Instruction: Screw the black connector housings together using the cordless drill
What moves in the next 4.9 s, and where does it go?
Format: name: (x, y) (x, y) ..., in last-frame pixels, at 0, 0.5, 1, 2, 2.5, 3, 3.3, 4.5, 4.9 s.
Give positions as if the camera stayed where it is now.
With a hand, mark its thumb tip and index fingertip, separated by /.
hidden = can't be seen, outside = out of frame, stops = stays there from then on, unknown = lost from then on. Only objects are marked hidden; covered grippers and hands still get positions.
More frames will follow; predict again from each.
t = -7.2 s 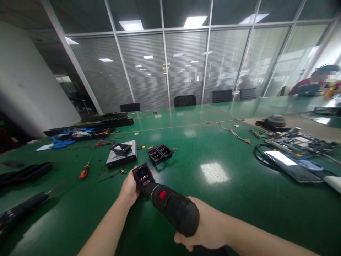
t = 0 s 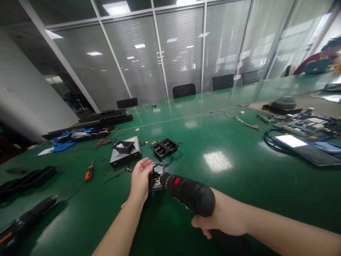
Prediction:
black cordless drill with red switch: (188, 192) (200, 197) (214, 202) hidden hidden (202, 195) (198, 198) hidden hidden
black connector housing with brass terminals: (157, 178) (159, 179) (152, 175) (151, 171) (152, 171) (155, 171) stops
left hand: (154, 164)/(149, 159) (154, 169)/(156, 172) (145, 164)/(144, 164) (147, 167)/(148, 163) (146, 167)/(148, 159) (154, 167)/(152, 160) (155, 166)/(153, 160) (148, 162)/(155, 160) (146, 161)/(154, 161)
right hand: (196, 231)/(200, 228) (199, 237)/(202, 224) (198, 237)/(196, 219) unknown

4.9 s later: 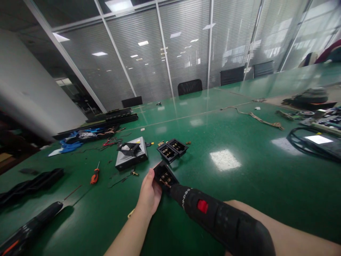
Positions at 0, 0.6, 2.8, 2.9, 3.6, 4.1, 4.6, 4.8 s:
black cordless drill with red switch: hidden (215, 218) (193, 191) (195, 190) (192, 192) stops
black connector housing with brass terminals: (165, 177) (165, 177) hidden hidden (160, 165) stops

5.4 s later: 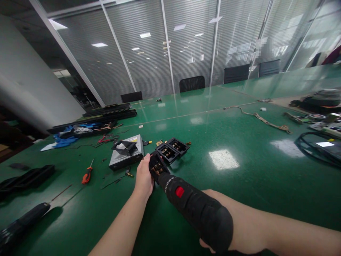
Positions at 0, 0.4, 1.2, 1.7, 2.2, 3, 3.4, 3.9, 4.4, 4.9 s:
right hand: outside/(196, 229) outside/(203, 242) outside/(205, 241) outside/(207, 241) outside/(195, 235) outside/(210, 245) outside/(208, 242) outside/(210, 242) (192, 241)/(196, 227) (189, 237)/(180, 223)

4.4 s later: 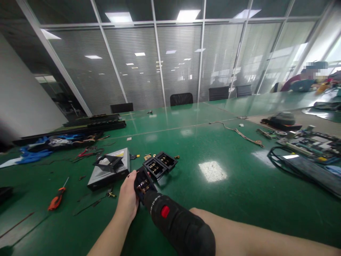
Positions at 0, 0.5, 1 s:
right hand: outside/(183, 255) outside/(166, 253) outside/(167, 254)

